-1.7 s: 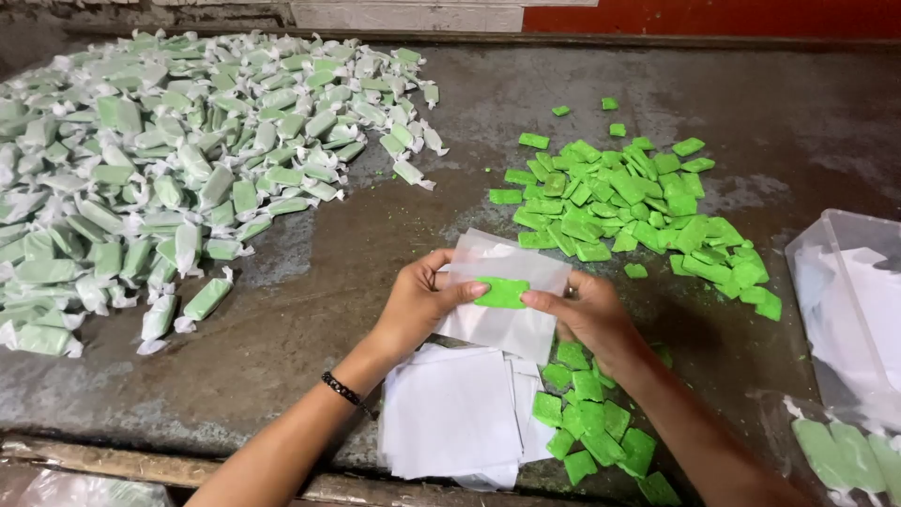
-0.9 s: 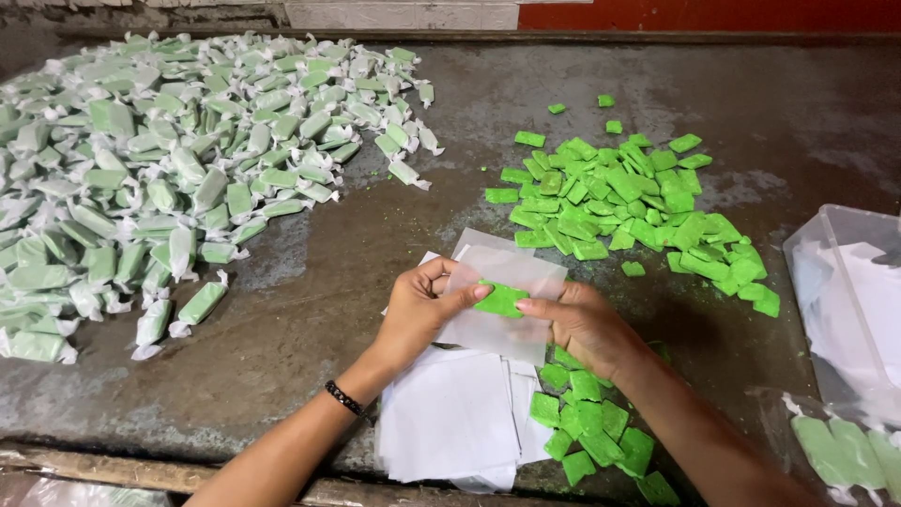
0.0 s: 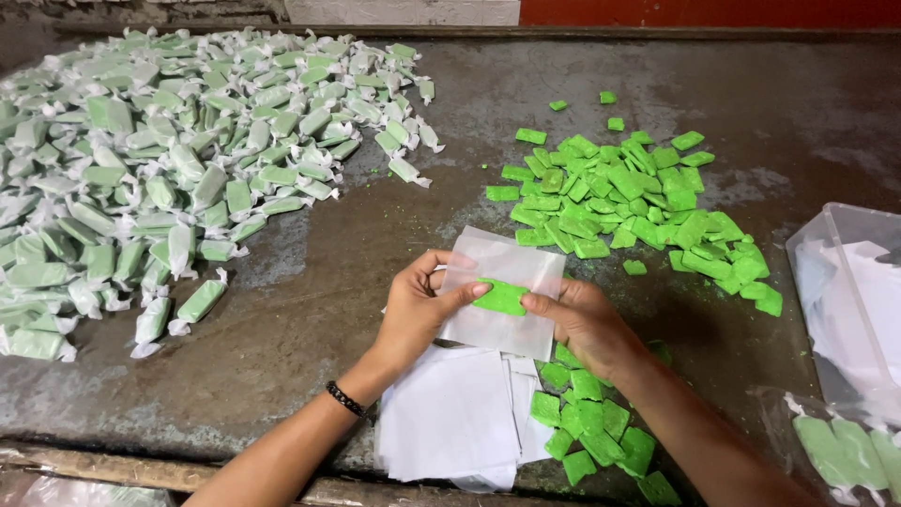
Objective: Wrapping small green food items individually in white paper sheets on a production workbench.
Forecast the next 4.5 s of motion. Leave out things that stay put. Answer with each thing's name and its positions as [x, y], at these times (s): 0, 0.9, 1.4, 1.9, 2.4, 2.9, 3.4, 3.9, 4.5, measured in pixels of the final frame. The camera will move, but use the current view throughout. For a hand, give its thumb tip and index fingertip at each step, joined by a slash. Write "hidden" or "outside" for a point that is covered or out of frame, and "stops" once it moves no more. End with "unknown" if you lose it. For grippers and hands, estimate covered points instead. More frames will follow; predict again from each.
green candy piece: [501, 297] [488, 295] [508, 306] [527, 289] [527, 297] [525, 300] hidden hidden hidden
translucent white wrapping sheet: [503, 299] [504, 286] [508, 304] [527, 289] [524, 298] [521, 300] hidden hidden hidden
translucent white wrapping sheet: hidden [427, 285] [427, 285] [427, 285] [427, 285] [427, 285] [445, 289] [440, 265] [444, 268]
left hand: [484, 289]/[470, 263] [481, 287]/[468, 289] [513, 327]/[512, 304] [501, 310]/[501, 301] [507, 319]/[511, 320] [493, 329]/[490, 332] [417, 287]/[403, 275] [411, 261]/[395, 253] [418, 256]/[407, 259]
right hand: [523, 297]/[521, 297] [516, 306]/[538, 236] [530, 304]/[517, 293] [555, 268]/[558, 271] [552, 274]/[559, 277] [542, 279]/[545, 279] [649, 265]/[622, 251] [658, 266]/[618, 244] [589, 284]/[575, 262]

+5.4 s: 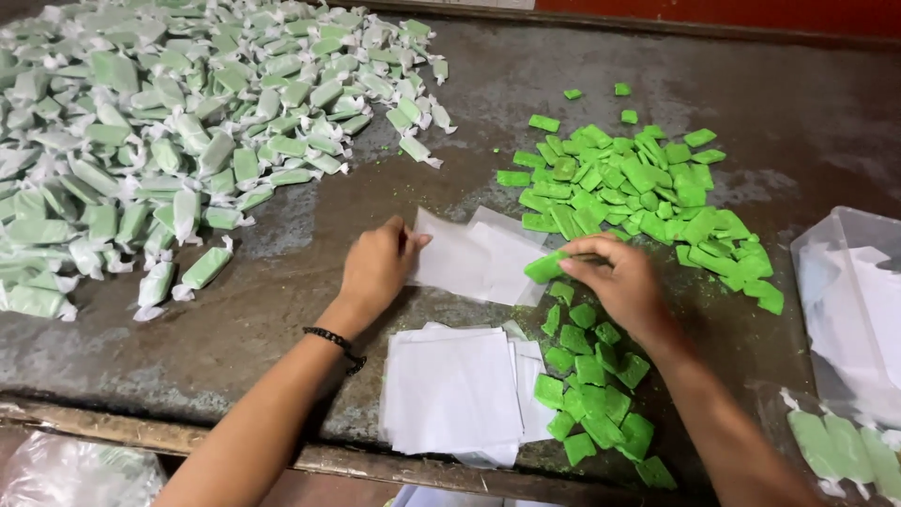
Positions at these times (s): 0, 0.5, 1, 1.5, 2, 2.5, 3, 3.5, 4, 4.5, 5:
green candy piece: [546, 266] [538, 269] [502, 280] [517, 267] [510, 276] [512, 277] [501, 256] [519, 275] [536, 267] [505, 298] [514, 288]
translucent white wrapping sheet: [450, 256] [447, 248] [496, 278] [507, 267] [515, 273] [514, 279] [509, 260] [530, 261] [536, 254] [518, 283] [511, 288]
left hand: [425, 239]/[406, 247] [419, 236]/[416, 234] [496, 285]/[489, 228] [488, 269]/[477, 261] [502, 284]/[498, 229] [502, 280]/[497, 234] [497, 277]/[496, 266] [504, 270]/[500, 260] [503, 277]/[490, 255] [512, 287]/[494, 281] [510, 298]/[509, 272]
right hand: [565, 270]/[565, 256] [557, 271]/[554, 258] [532, 283]/[532, 261] [537, 277]/[531, 267] [524, 281]/[528, 272] [524, 283]/[521, 276] [547, 278]/[541, 266] [546, 271]/[562, 226] [564, 265]/[584, 212] [517, 293]/[515, 276] [541, 276]/[532, 276]

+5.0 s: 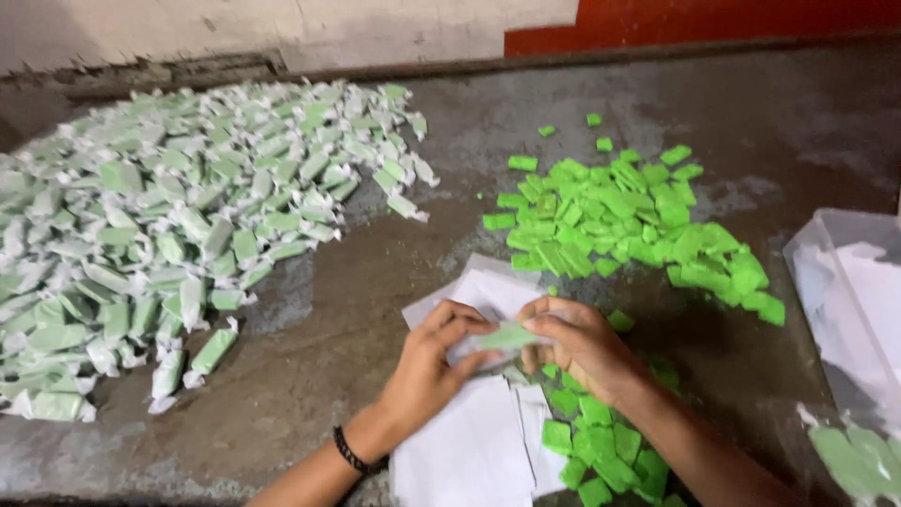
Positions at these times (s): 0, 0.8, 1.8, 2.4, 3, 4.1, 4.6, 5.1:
green candy piece: [507, 337] [478, 332] hidden [368, 191] stops
translucent white wrapping sheet: [503, 339] [478, 334] hidden [368, 191] stops
green candy piece: hidden hidden hidden [613, 282] [521, 334] [537, 312] [519, 329] [507, 325]
translucent white wrapping sheet: hidden hidden [457, 334] [474, 341] [497, 311] [518, 311] [518, 328] [507, 322]
left hand: [497, 355]/[493, 329] [469, 335]/[482, 351] [400, 274]/[396, 260] [437, 320]/[423, 281] [487, 336]/[495, 326] [498, 329]/[487, 314] [495, 336]/[489, 292] [500, 343]/[492, 339]
right hand: [529, 324]/[521, 325] [522, 323]/[539, 317] [628, 267]/[623, 259] [622, 289]/[619, 266] [532, 340]/[535, 327] [553, 308]/[555, 297] [536, 334]/[543, 328] [531, 334]/[534, 324]

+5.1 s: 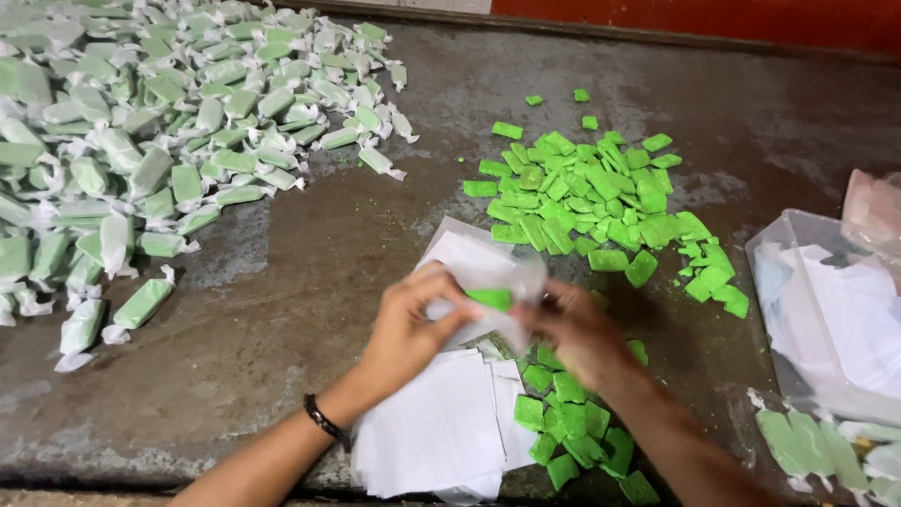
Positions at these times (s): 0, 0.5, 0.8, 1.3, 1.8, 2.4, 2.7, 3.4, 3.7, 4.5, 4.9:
green candy piece: [489, 299] [501, 336] [498, 311] [504, 304] [351, 143] hidden hidden hidden hidden hidden hidden
translucent white wrapping sheet: [493, 296] [507, 326] [500, 310] [506, 304] [354, 143] hidden hidden hidden hidden hidden hidden
green candy piece: [608, 259] [608, 259] [608, 259] [608, 259] [608, 259] [541, 257] [477, 317] [516, 286] [487, 309] [485, 306] [492, 298]
translucent white wrapping sheet: hidden hidden hidden hidden [461, 300] [450, 278] [482, 328] [504, 292] [483, 309] [486, 307] [490, 301]
left hand: [482, 317]/[474, 312] [501, 331]/[501, 319] [494, 329]/[493, 299] [481, 312]/[477, 332] [408, 243]/[400, 193] [432, 284]/[419, 277] [479, 323]/[478, 276] [458, 284]/[449, 325] [474, 305]/[468, 259] [465, 314]/[463, 258] [469, 328]/[488, 256]
right hand: [511, 310]/[512, 300] [505, 319]/[503, 309] [521, 306]/[522, 305] [537, 292]/[551, 295] [560, 262]/[545, 259] [578, 263]/[569, 255] [504, 306]/[494, 298] [538, 285]/[564, 244] [506, 305]/[523, 263] [510, 303]/[509, 317] [519, 294]/[516, 302]

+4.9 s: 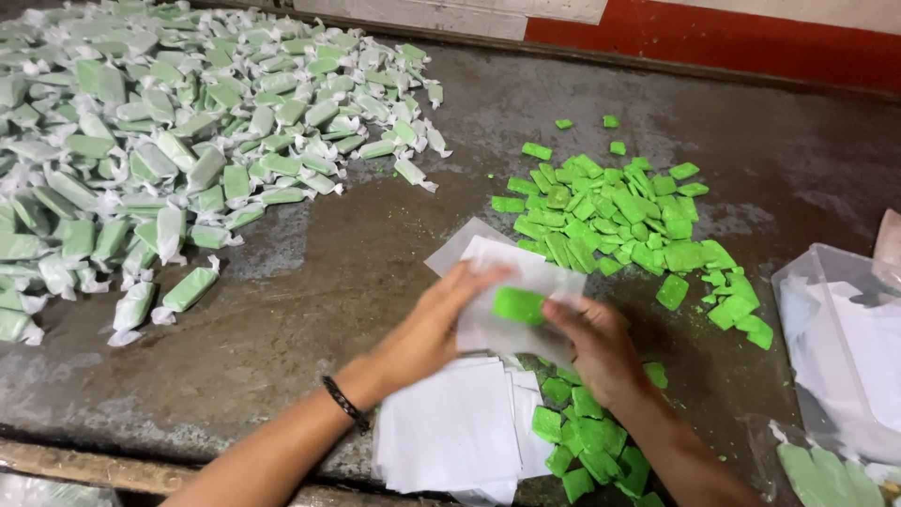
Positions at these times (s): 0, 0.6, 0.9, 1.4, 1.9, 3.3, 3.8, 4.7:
green candy piece: [520, 306] [523, 317] [538, 305] [532, 309] [517, 341] [500, 311] [514, 326] [533, 320]
translucent white wrapping sheet: [518, 307] [530, 301] [547, 289] [534, 290] [516, 333] [505, 310] [510, 324] [533, 320]
left hand: [497, 330]/[521, 263] [509, 319]/[499, 248] [512, 328]/[479, 288] [503, 322]/[474, 245] [514, 335]/[515, 328] [501, 320]/[493, 319] [510, 335]/[509, 325] [510, 322]/[493, 324]
right hand: [545, 303]/[541, 312] [541, 317]/[568, 257] [562, 305]/[583, 253] [552, 310]/[578, 254] [528, 329]/[523, 319] [577, 299]/[583, 290] [538, 314]/[537, 310] [572, 306]/[574, 305]

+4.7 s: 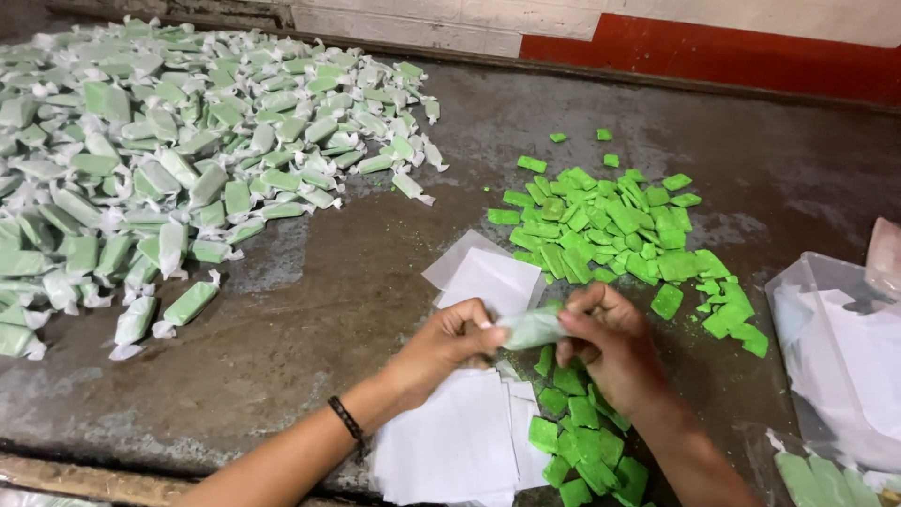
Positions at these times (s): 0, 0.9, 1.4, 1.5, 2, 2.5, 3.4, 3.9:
green candy piece: [667, 301] [649, 310] [613, 329] [613, 329] hidden hidden [578, 294] [508, 316]
translucent white wrapping sheet: [472, 270] [482, 282] [498, 328] [501, 333] [508, 316] [502, 313] [485, 308] [489, 314]
thin bunch of white paper sheets: [494, 280] [494, 280] [502, 333] [504, 346] [510, 318] [517, 310] [539, 312] hidden
left hand: [508, 332]/[491, 334] [470, 312]/[463, 297] [475, 305]/[471, 306] [490, 312]/[481, 297] [471, 302]/[467, 294] [474, 302]/[462, 295] [462, 278]/[477, 272] [498, 309]/[496, 292]
right hand: [569, 315]/[571, 315] [636, 324]/[654, 305] [505, 347]/[521, 315] [508, 347]/[527, 350] [540, 320]/[548, 317] [536, 322]/[541, 320] [597, 300]/[601, 284] [520, 323]/[529, 300]

